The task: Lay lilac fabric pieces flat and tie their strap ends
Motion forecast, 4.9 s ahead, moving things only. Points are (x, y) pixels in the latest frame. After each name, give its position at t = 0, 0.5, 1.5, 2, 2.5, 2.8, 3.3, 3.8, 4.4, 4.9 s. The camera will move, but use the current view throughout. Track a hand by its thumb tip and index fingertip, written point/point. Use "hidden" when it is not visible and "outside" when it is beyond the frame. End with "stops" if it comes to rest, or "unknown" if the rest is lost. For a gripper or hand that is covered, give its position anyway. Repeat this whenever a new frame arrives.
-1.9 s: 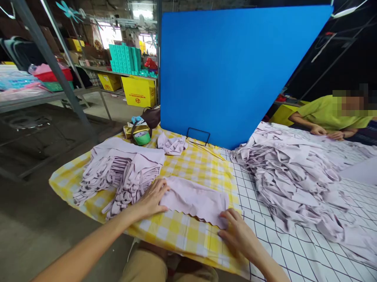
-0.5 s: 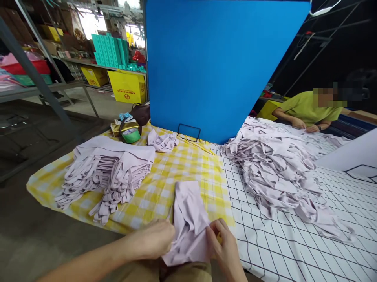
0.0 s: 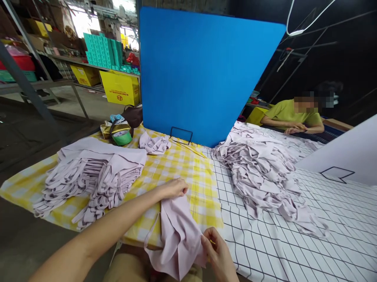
lilac fabric top with straps: (180, 233) (178, 228) (213, 204) (188, 228) (187, 219) (181, 202) (179, 195) stops
left hand: (182, 194)/(185, 194) (184, 183)/(180, 185) (87, 121)/(94, 131) (120, 176)/(124, 179) (135, 179)/(137, 181) (154, 175)/(155, 177) (161, 184)/(165, 172) (163, 263)/(176, 262) (161, 270)/(171, 264) (174, 241)/(169, 248)
right hand: (202, 233)/(205, 243) (196, 241)/(197, 237) unknown

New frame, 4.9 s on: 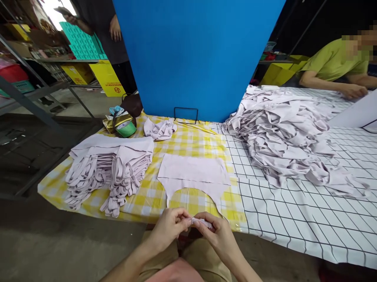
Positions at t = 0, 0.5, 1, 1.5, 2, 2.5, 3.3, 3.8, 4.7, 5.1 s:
left hand: (194, 220)/(191, 226) (195, 217)/(191, 224) (193, 218)/(189, 225) (191, 217)/(188, 224) (191, 216)/(188, 224) (188, 213)/(186, 220) (190, 214)/(187, 221) (183, 208)/(183, 213) (181, 217)/(183, 220) (178, 212)/(179, 221)
right hand: (194, 220)/(193, 225) (196, 215)/(197, 223) (195, 216)/(196, 225) (194, 213)/(194, 222) (196, 210)/(193, 213) (192, 215)/(190, 212) (199, 209)/(197, 216) (205, 208)/(203, 215) (191, 225)/(186, 231) (193, 220)/(193, 229)

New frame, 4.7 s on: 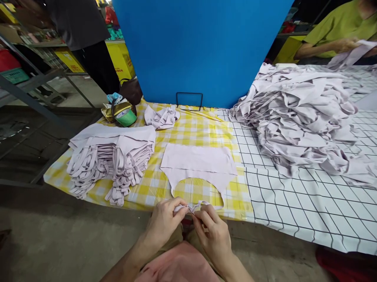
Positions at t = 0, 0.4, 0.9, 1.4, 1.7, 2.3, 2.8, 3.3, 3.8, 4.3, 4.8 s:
left hand: (186, 207)/(188, 210) (183, 203)/(184, 211) (186, 208)/(188, 212) (185, 208)/(186, 211) (185, 206)/(182, 210) (186, 203)/(182, 210) (182, 204)/(182, 209) (192, 206)/(193, 208) (188, 205)/(190, 214) (189, 208)/(186, 219) (188, 209)/(187, 221)
right hand: (196, 215)/(191, 221) (198, 211)/(198, 219) (196, 204)/(189, 198) (198, 202)/(197, 208) (205, 196)/(203, 204) (204, 197)/(204, 207) (208, 194)/(210, 203) (208, 196)/(209, 205) (192, 210)/(195, 212) (195, 206)/(196, 215) (193, 205)/(195, 212)

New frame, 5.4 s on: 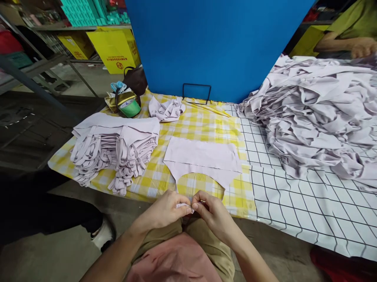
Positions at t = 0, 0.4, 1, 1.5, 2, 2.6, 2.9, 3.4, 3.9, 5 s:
left hand: (190, 209)/(188, 217) (192, 207)/(189, 217) (196, 209)/(193, 217) (196, 203)/(196, 211) (192, 204)/(195, 211) (189, 197)/(192, 204) (184, 245)/(180, 250) (209, 228)/(209, 211) (225, 235)/(220, 235) (225, 229)/(228, 246)
right hand: (193, 202)/(195, 209) (192, 197)/(196, 207) (194, 198)/(194, 207) (195, 198)/(195, 207) (197, 200)/(197, 209) (194, 205)/(197, 216) (208, 233)/(214, 247) (228, 225)/(221, 222) (228, 201)/(219, 189) (221, 210)/(213, 214)

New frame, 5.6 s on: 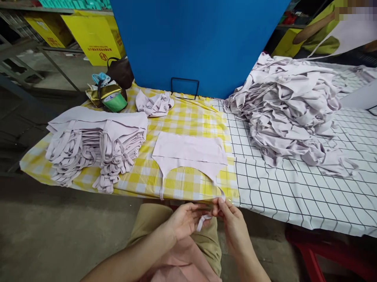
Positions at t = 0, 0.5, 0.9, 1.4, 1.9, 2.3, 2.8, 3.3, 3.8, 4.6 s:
left hand: (201, 207)/(208, 206) (203, 211)/(207, 207) (202, 205)/(206, 207) (204, 214)/(204, 208) (214, 230)/(215, 245) (211, 204)/(220, 202) (213, 195)/(220, 183) (217, 198)/(223, 184) (257, 192)/(255, 189) (232, 180)/(232, 193)
right hand: (218, 198)/(212, 203) (214, 204)/(209, 209) (201, 217)/(199, 218) (207, 210)/(209, 217) (220, 201)/(207, 203) (219, 209)/(215, 220) (258, 217)/(257, 227) (295, 193)/(280, 186) (251, 180)/(254, 188) (237, 181)/(231, 177)

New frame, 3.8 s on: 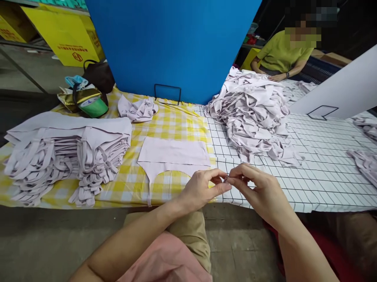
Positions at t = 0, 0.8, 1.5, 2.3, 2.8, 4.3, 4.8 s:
left hand: (233, 185)/(232, 183) (213, 177)/(214, 189) (200, 179)/(199, 186) (188, 165)/(190, 163) (189, 161)/(189, 161) (188, 162)/(191, 161) (184, 172)/(193, 162)
right hand: (228, 176)/(231, 182) (218, 178)/(213, 175) (206, 178)/(199, 175) (201, 166)/(198, 166) (196, 161)/(194, 160) (190, 164)/(194, 163) (203, 205)/(204, 197)

